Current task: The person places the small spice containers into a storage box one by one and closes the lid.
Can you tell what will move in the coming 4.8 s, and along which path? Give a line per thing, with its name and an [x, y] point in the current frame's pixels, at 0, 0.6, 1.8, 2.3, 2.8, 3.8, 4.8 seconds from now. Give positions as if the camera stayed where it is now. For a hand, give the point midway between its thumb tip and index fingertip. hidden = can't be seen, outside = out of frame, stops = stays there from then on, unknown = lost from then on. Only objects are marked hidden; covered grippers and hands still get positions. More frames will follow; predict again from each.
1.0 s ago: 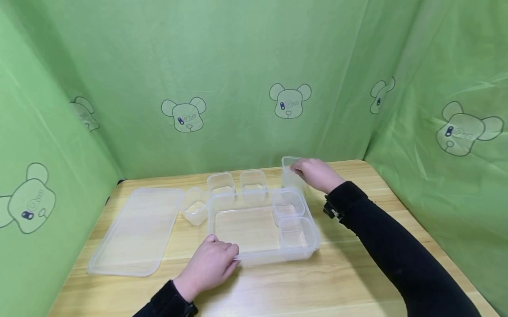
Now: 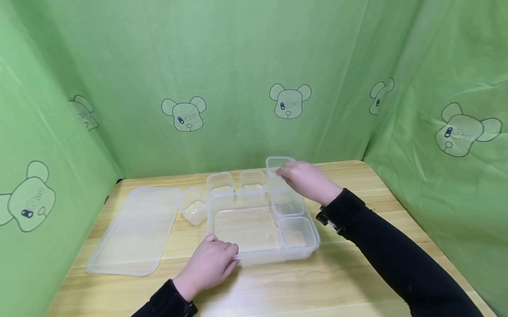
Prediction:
small clear plastic container: [280, 173] [270, 182] [257, 202] [257, 204] [257, 207] [257, 212] [258, 212]
right hand: [291, 176] [282, 186] [269, 205] [270, 208] [272, 212] [273, 218] [272, 218]

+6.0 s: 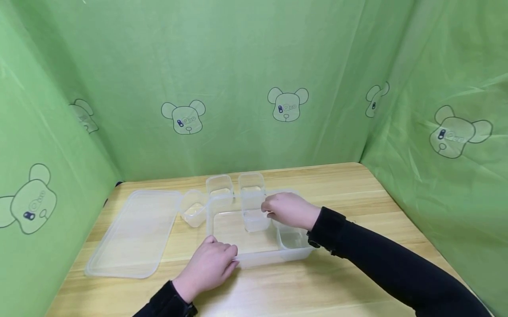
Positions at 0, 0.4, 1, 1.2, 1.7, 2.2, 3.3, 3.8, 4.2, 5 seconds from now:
left hand: [248, 259] [247, 259] [247, 259] [247, 259] [248, 259] [248, 259] [222, 222] [211, 213] stops
right hand: [279, 214] [292, 212] [301, 207] [302, 207] [302, 213] [305, 213] stops

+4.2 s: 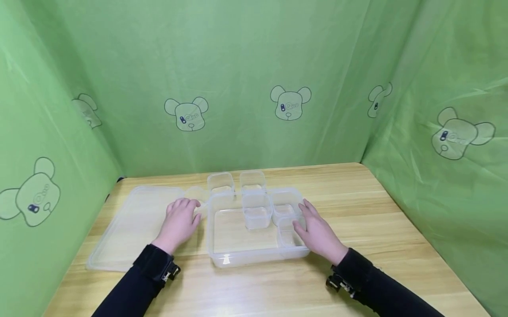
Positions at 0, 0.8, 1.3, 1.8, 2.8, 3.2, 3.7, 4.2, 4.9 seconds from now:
small clear plastic container: [196, 203] [196, 204] [195, 203] [191, 197] [208, 188] [217, 195] [222, 205] [225, 214] [227, 216]
left hand: [214, 209] [211, 209] [209, 207] [203, 203] [221, 200] [228, 208] [233, 216] [235, 222] [236, 226]

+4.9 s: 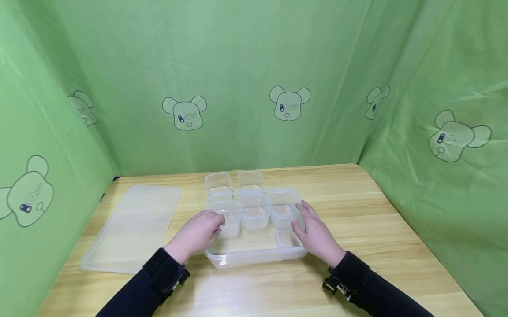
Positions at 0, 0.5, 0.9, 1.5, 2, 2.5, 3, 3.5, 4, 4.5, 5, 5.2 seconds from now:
left hand: [234, 226] [235, 225] [236, 223] [236, 221] [237, 221] [238, 217] [230, 201] [223, 192] [226, 191] [228, 193] stops

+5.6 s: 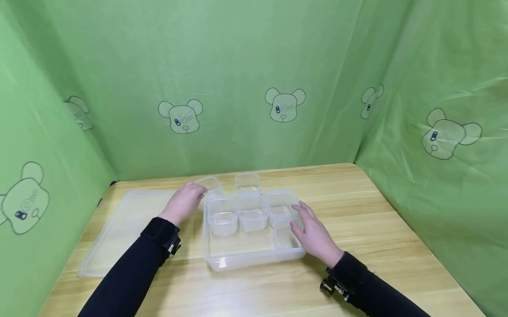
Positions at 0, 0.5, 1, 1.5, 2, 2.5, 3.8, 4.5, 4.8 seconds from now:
small clear plastic container: [207, 189] [197, 184] [198, 175] [213, 180] [231, 202] [247, 224] [255, 236] stops
left hand: [218, 193] [211, 187] [212, 178] [225, 187] [244, 211] [252, 226] [265, 242] [264, 246] [263, 247]

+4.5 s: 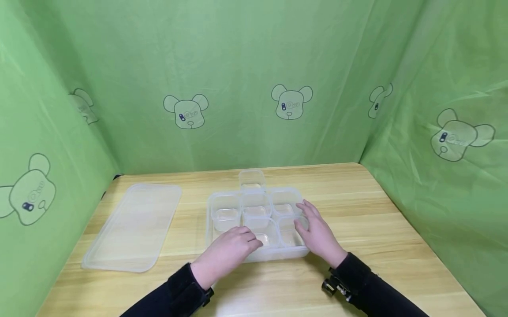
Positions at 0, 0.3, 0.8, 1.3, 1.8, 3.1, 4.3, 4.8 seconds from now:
left hand: [268, 244] [267, 245] [268, 245] [267, 244] [266, 239] [257, 200] [253, 180] [262, 185]

